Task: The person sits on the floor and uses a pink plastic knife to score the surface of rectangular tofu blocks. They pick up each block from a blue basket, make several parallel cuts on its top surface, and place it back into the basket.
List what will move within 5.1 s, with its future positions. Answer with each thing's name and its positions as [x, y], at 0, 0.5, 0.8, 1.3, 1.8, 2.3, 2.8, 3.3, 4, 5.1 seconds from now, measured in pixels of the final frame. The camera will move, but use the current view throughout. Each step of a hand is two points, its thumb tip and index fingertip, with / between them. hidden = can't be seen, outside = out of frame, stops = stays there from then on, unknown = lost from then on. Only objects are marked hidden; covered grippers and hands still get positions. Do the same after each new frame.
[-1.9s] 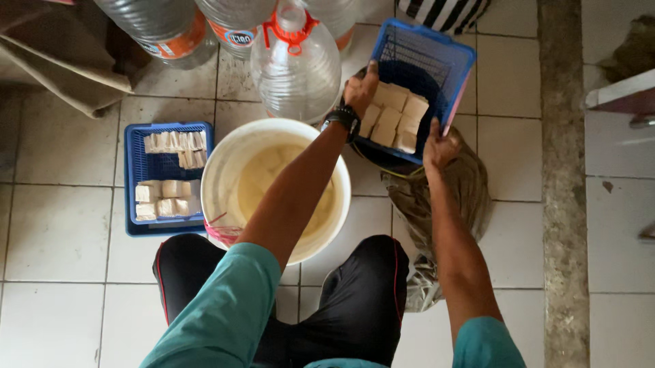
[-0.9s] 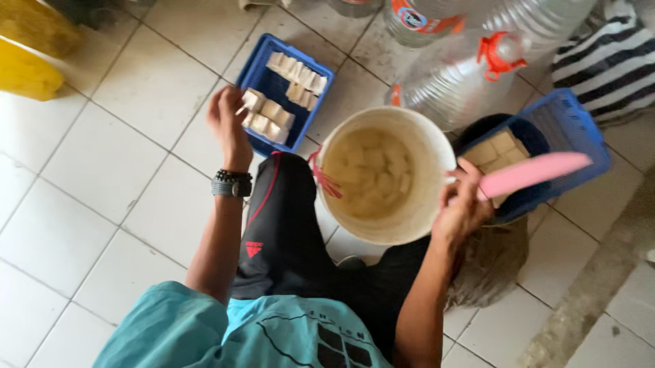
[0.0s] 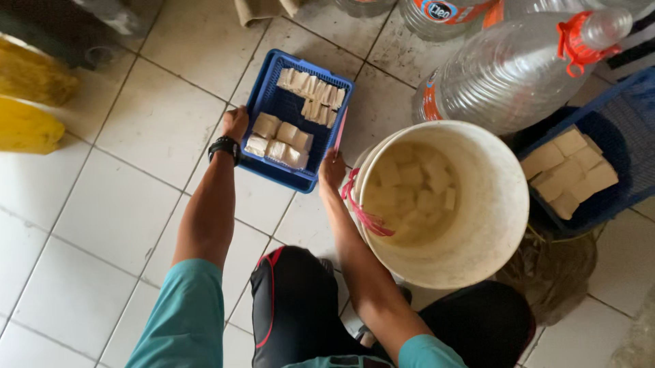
pink plastic knife: [340, 133] [339, 127] [331, 121] [599, 256] [621, 295] outside outside outside outside [505, 357]
blue basket of sliced tofu and blocks: [296, 116] [289, 111] [251, 111] [441, 274] [517, 306] outside stops
dark blue plastic tray: [276, 177] [276, 181] [248, 208] outside outside outside stops
white tofu block: [266, 126] [266, 126] [266, 126] [266, 126] [266, 126] [266, 126] [408, 198] [411, 172] [430, 180] [415, 182]
left hand: [244, 102]/[248, 113] [231, 114]/[236, 114] [174, 132]/[181, 127] [281, 260]/[293, 250] [382, 277]/[386, 267] [464, 329]/[473, 300] [470, 337]/[483, 319] [493, 334]/[495, 304] [514, 340]/[525, 298] [481, 321]/[478, 285]
right hand: [333, 142]/[331, 148] [320, 146]/[326, 141] [308, 155]/[314, 146] [525, 310]/[523, 277] [573, 330]/[566, 301] [654, 367]/outside outside outside outside outside

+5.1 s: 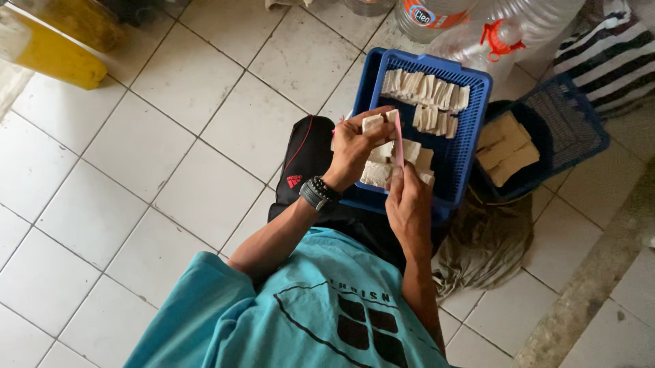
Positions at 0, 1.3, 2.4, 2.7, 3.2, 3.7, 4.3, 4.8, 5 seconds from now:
pink plastic knife: [398, 141] [456, 101] [416, 129] [415, 126] [416, 131] [452, 107] [443, 86] [417, 120] [417, 122]
white tofu block: [377, 125] [404, 113] [410, 108] [414, 110] [399, 112] [411, 115] [404, 98] [415, 95] [417, 97]
left hand: [389, 126]/[393, 110] [411, 109]/[410, 100] [410, 109]/[421, 93] [412, 114]/[421, 97] [408, 113]/[411, 96] [413, 114]/[418, 103] [405, 94]/[405, 92] [408, 101]/[417, 83] [410, 101]/[420, 84]
right hand: [396, 170]/[392, 170] [430, 120]/[432, 122] [413, 153]/[411, 144] [408, 153]/[405, 146] [414, 160]/[410, 157] [437, 136]/[436, 132] [422, 108]/[432, 118] [415, 143]/[409, 147] [415, 143]/[411, 151]

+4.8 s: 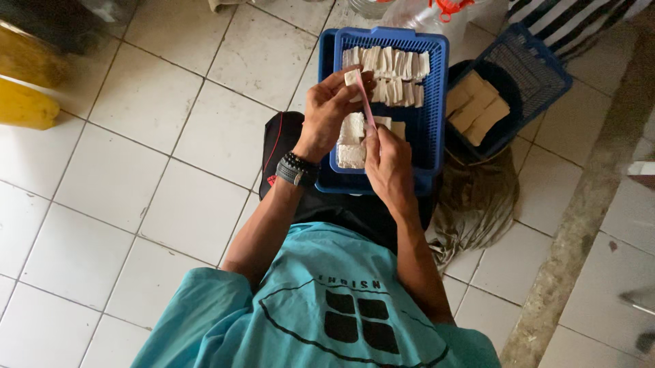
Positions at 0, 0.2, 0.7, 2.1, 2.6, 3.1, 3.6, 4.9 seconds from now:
pink plastic knife: [366, 104] [367, 106] [366, 105] [386, 64] [384, 76] [364, 103] [363, 106] [373, 58]
left hand: [354, 87]/[360, 66] [356, 87]/[363, 67] [357, 90]/[366, 72] [351, 78]/[354, 73] [344, 83]/[349, 63] [355, 88]/[361, 65] [345, 90]/[361, 79] [340, 83]/[342, 71]
right hand: [369, 128]/[365, 133] [369, 128]/[368, 136] [366, 126]/[364, 127] [369, 92]/[374, 93] [387, 111]/[380, 116] [368, 128]/[367, 133] [367, 132]/[354, 138] [357, 86]/[363, 93]

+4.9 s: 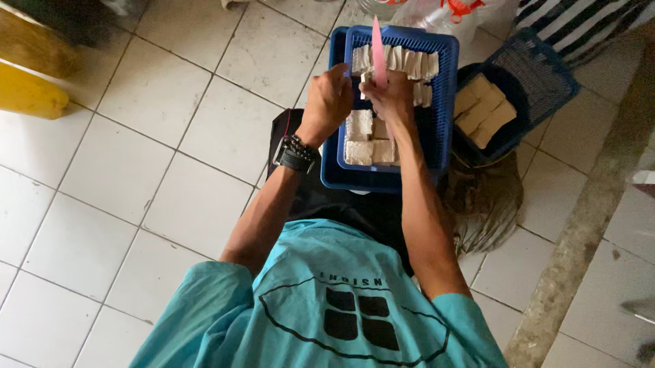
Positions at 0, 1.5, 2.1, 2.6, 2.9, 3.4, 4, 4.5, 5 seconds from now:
pink plastic knife: [379, 56] [392, 84] [384, 75] [432, 65] [444, 76] [462, 103] [361, 111] [360, 110] [371, 107]
white tofu block: [358, 152] [358, 152] [358, 152] [358, 152] [355, 133] [359, 126] [346, 90] [347, 94] [340, 97]
left hand: [345, 81]/[347, 69] [373, 98]/[378, 97] [349, 90]/[343, 78] [363, 139]/[361, 114] [362, 151]/[363, 128] [360, 136]/[358, 119] [351, 94]/[359, 74] [352, 97]/[361, 77] [352, 98]/[353, 80]
right hand: [362, 85]/[368, 92] [378, 110]/[388, 115] [371, 101]/[387, 105] [409, 90]/[415, 85] [418, 102]/[423, 93] [433, 122]/[436, 114] [364, 137]/[363, 137] [363, 135]/[363, 136] [369, 135]/[359, 136]

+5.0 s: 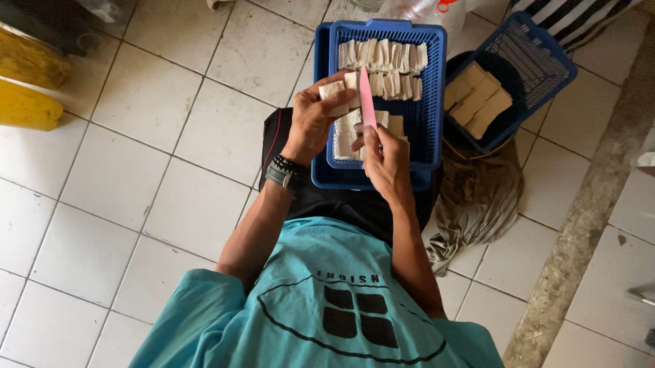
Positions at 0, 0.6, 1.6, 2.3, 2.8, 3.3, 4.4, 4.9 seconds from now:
pink plastic knife: [367, 102] [354, 104] [366, 59] [349, 82] [350, 83] [358, 83] [371, 50] [358, 77]
white tofu block: [335, 94] [329, 93] [325, 76] [328, 66] [333, 69] [325, 73] [333, 71] [337, 63]
left hand: [347, 94]/[348, 75] [341, 87]/[344, 76] [334, 64]/[334, 64] [335, 67]/[344, 52] [339, 68]/[349, 56] [340, 70]/[343, 55] [347, 66]/[342, 61] [338, 67]/[348, 52]
right hand: [367, 130]/[357, 133] [357, 132]/[351, 133] [351, 84]/[358, 96] [357, 106]/[363, 119] [354, 107]/[353, 105] [363, 112]/[361, 120] [359, 84]/[366, 87] [368, 108]/[364, 117]

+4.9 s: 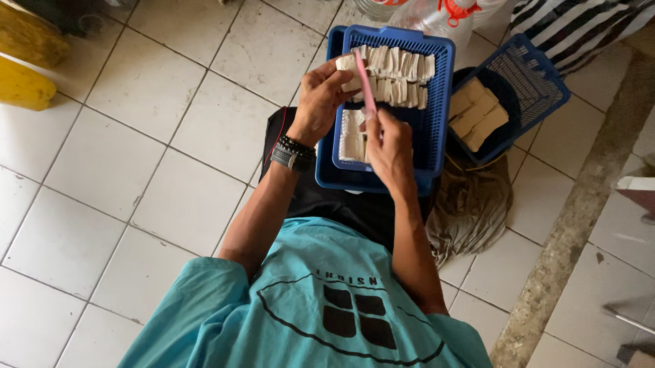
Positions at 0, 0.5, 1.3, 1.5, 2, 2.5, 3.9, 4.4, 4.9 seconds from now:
pink plastic knife: [364, 84] [363, 92] [368, 94] [364, 96] [399, 66] [387, 60] [367, 93] [378, 92] [370, 96]
white tofu block: [348, 70] [349, 73] [329, 82] [330, 84] [357, 85] [340, 75] [361, 73] [346, 80] [344, 83]
left hand: [345, 72]/[356, 58] [350, 73]/[360, 60] [354, 77]/[355, 62] [355, 79]/[357, 66] [366, 86]/[373, 74] [345, 72]/[352, 76] [365, 81]/[370, 58] [367, 83]/[367, 61] [364, 84]/[366, 67]
right hand: [371, 115]/[366, 124] [366, 122]/[365, 126] [370, 122]/[364, 123] [366, 126]/[366, 131] [373, 85]/[382, 90] [373, 82]/[380, 85] [369, 119]/[369, 122] [375, 117]/[360, 122] [365, 127]/[361, 124]

